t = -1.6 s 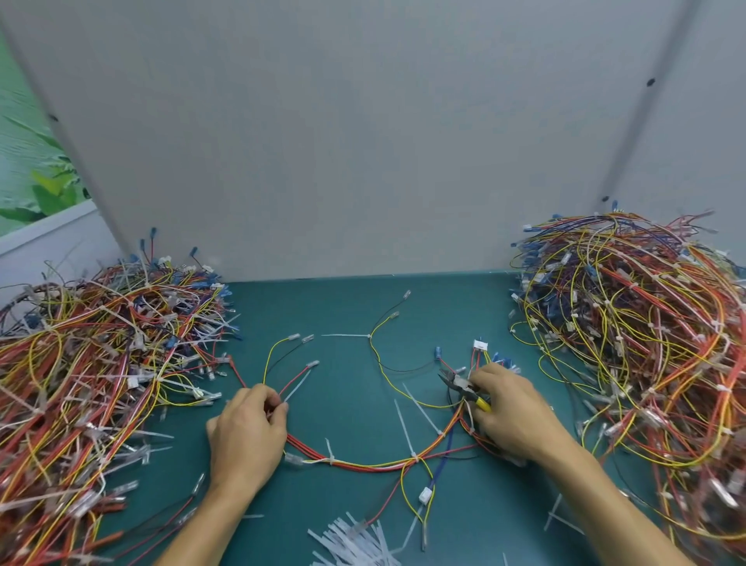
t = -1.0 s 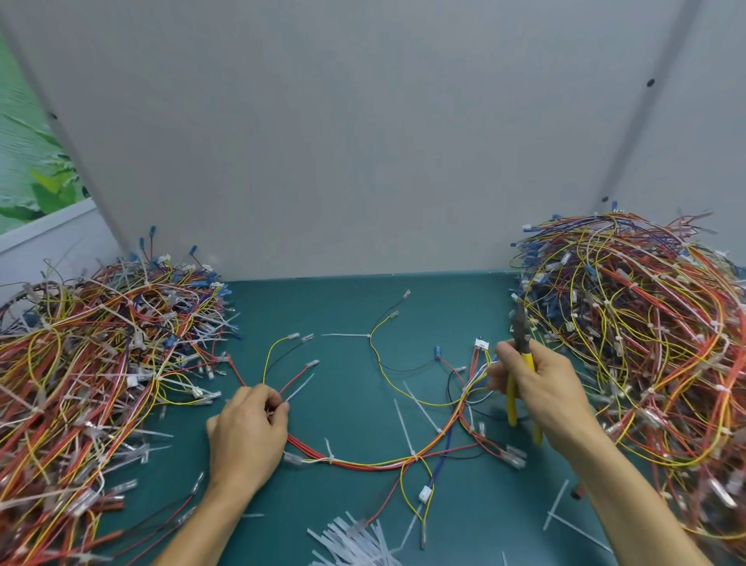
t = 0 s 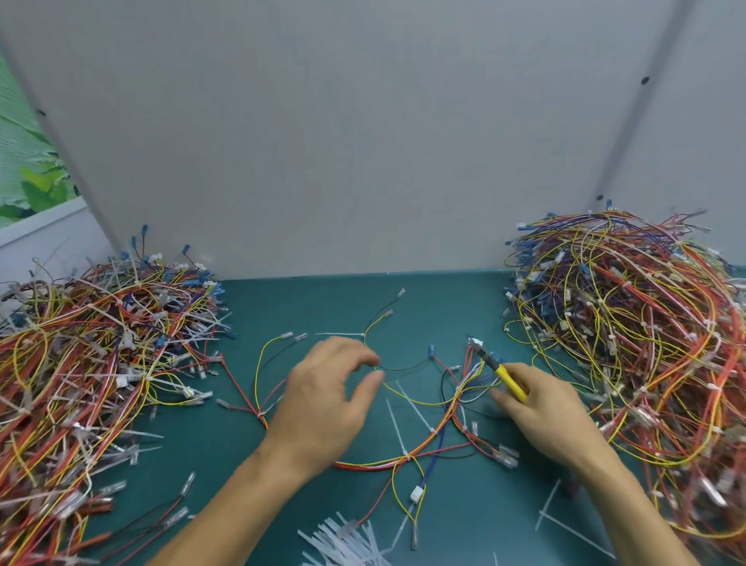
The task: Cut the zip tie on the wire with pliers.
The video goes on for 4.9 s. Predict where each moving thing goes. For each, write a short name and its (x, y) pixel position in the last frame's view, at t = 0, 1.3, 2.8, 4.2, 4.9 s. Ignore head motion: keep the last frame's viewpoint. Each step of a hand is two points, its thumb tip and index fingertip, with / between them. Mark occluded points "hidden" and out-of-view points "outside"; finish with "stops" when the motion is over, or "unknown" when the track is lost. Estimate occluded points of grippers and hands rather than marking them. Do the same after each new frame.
yellow-handled cutting pliers: (504, 375) (493, 407) (521, 423) (505, 457) (501, 460)
left hand: (377, 372)/(377, 364) (442, 380)/(445, 372) (420, 370)/(441, 363) (465, 409)/(466, 412) (464, 408)/(465, 412)
right hand: (490, 389)/(496, 388) (522, 415)/(506, 397) (515, 426)/(510, 401) (511, 462)/(508, 446) (522, 469)/(509, 452)

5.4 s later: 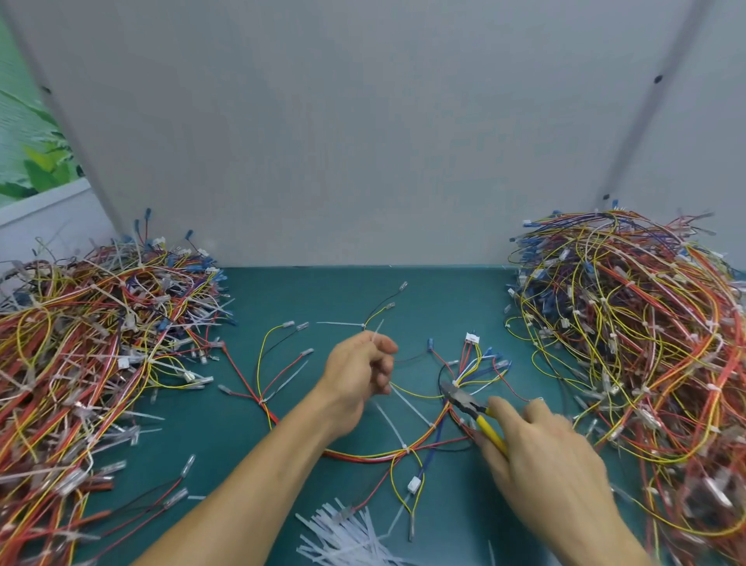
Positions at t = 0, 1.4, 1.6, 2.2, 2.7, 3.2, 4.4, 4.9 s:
yellow-handled cutting pliers: (483, 420) (474, 445) (473, 443) (472, 440) (470, 439) (482, 430) (451, 453) (457, 446)
bunch of white zip tie offcuts: (378, 330) (408, 384) (408, 384) (409, 384) (410, 387) (368, 354) (387, 402) (388, 401)
left hand: (377, 362)/(393, 351) (424, 407)/(409, 411) (426, 407)/(411, 411) (426, 409)/(412, 411) (430, 410)/(419, 415) (373, 382)/(386, 391) (400, 421)/(396, 432) (401, 422)/(399, 430)
right hand: (466, 426)/(482, 405) (477, 451)/(482, 422) (482, 445)/(482, 417) (475, 433)/(482, 420) (488, 433)/(479, 427) (476, 430)/(476, 411) (465, 450)/(445, 427) (473, 443)/(463, 433)

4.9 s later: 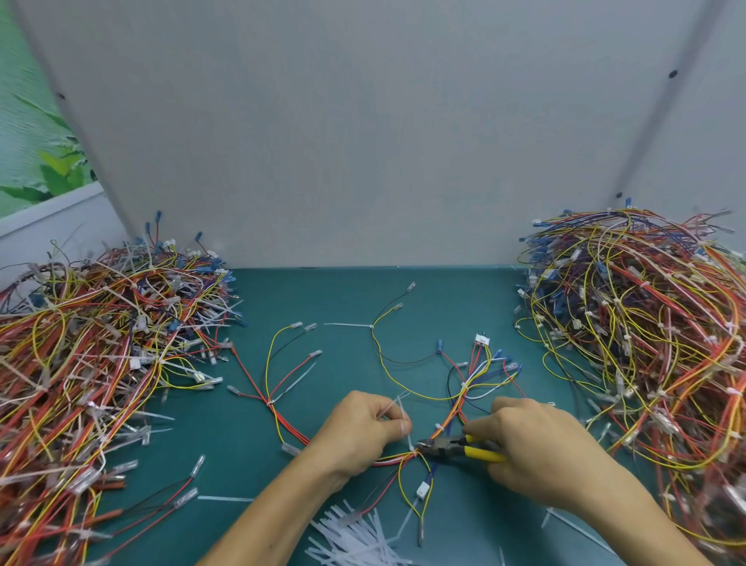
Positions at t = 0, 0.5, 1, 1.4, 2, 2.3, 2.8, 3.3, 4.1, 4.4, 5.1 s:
yellow-handled cutting pliers: (466, 449) (458, 447) (458, 444) (458, 445) (425, 451) (401, 457) (386, 445) (376, 453) stops
red and yellow wire harness: (394, 460) (393, 460) (393, 460) (393, 460) (379, 463) (364, 464) stops
bunch of white zip tie offcuts: (396, 403) (398, 405) (395, 404) (394, 403) (302, 354) (324, 421) (330, 408) (327, 407) (327, 406) (329, 401) (306, 378)
left hand: (409, 424)/(408, 432) (411, 425)/(411, 433) (410, 423)/(410, 430) (408, 419)/(406, 429) (320, 379)/(325, 376) (319, 456)/(335, 436) (338, 426)/(324, 433) (335, 425)/(323, 436) (334, 426)/(325, 438) (337, 421)/(328, 433) (314, 389)/(311, 403)
right hand: (483, 446)/(472, 436) (476, 446)/(460, 436) (486, 438)/(468, 431) (491, 434)/(470, 429) (412, 466)/(425, 431) (389, 472)/(406, 435) (370, 458)/(389, 425) (361, 466)/(391, 448) stops

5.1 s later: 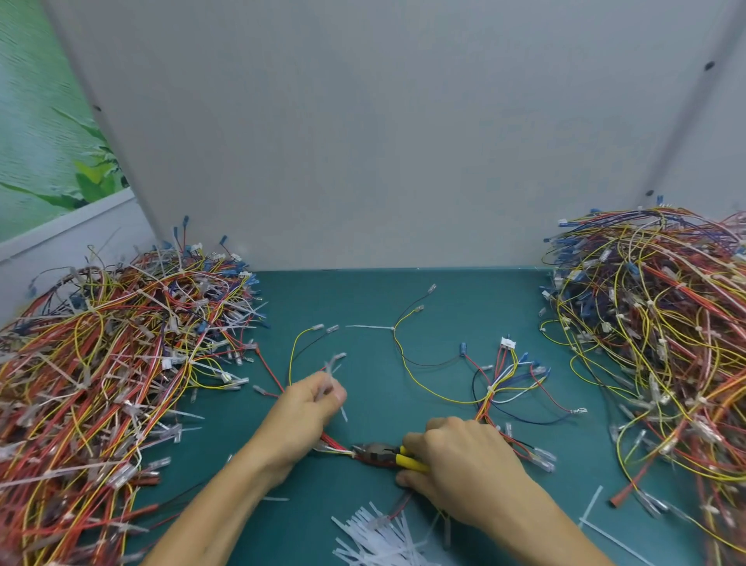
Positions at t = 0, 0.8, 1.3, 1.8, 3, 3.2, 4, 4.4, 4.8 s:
yellow-handled cutting pliers: (400, 457) (407, 460) (406, 460) (407, 460) (352, 428) (353, 429) (342, 424) stops
red and yellow wire harness: (389, 467) (389, 466) (390, 467) (391, 469) (459, 461) (461, 460) (461, 462) (452, 471) (444, 474)
bunch of white zip tie offcuts: (331, 379) (321, 379) (325, 386) (299, 386) (291, 411) (292, 410) (290, 411) (298, 392) (326, 380)
left hand: (339, 391)/(336, 405) (323, 384)/(316, 380) (321, 384)/(307, 390) (286, 405)/(277, 394) (306, 407)/(305, 410) (308, 408)/(304, 412) (308, 404)/(306, 413) (309, 402)/(310, 398) (334, 391)/(334, 387)
right hand: (392, 467)/(412, 448) (396, 469)/(415, 448) (398, 469)/(415, 449) (398, 473)/(417, 450) (332, 436)/(369, 438) (333, 436)/(370, 438) (331, 426)/(359, 432) (336, 430)/(356, 432) (333, 441)/(357, 424)

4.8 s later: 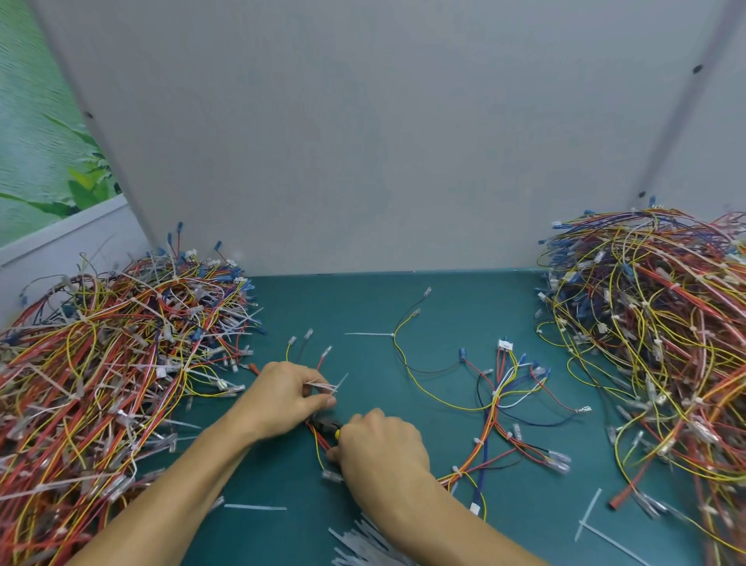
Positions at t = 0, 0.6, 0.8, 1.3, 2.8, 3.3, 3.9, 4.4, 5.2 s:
yellow-handled cutting pliers: (338, 434) (335, 432) (341, 434) (400, 356) (406, 405) (411, 394) (415, 395) (399, 413) (392, 418)
red and yellow wire harness: (443, 481) (444, 481) (438, 479) (438, 479) (426, 475) stops
bunch of white zip tie offcuts: (323, 386) (316, 372) (290, 343) (304, 339) (330, 371) (355, 412) (347, 385) (351, 368) (350, 368)
left hand: (332, 396)/(331, 393) (321, 384)/(315, 391) (301, 354)/(300, 363) (325, 361)/(331, 353) (338, 392)/(352, 367) (378, 409)/(382, 406) (360, 393)/(364, 400) (363, 385)/(340, 392) (362, 388)/(343, 395)
right hand: (331, 448)/(355, 430) (332, 448)/(353, 433) (333, 444)/(360, 430) (410, 360)/(416, 353) (422, 419)/(408, 411) (403, 413)/(408, 401) (401, 415)/(403, 384) (385, 423)/(396, 398) (378, 429)/(395, 403)

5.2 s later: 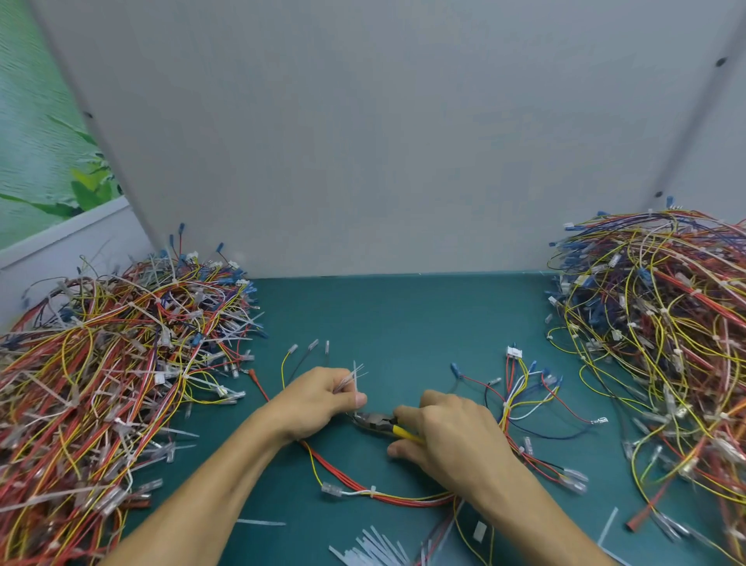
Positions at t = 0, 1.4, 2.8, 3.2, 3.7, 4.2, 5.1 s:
yellow-handled cutting pliers: (396, 428) (495, 378) (523, 333) (576, 266) (608, 247) (533, 276) (513, 279)
red and yellow wire harness: (429, 501) (430, 498) (422, 448) (421, 352) (432, 302) (423, 371) (421, 366)
left hand: (365, 397)/(345, 403) (380, 518)/(380, 521) (368, 463)/(352, 467) (342, 364)/(365, 375) (286, 277)/(282, 253) (327, 303)/(324, 282) (346, 321)/(352, 296)
right hand: (381, 441)/(400, 412) (469, 388)/(511, 390) (489, 356)/(493, 358) (518, 274)/(519, 278) (558, 248)/(556, 256) (494, 298)/(497, 293) (478, 292)/(478, 290)

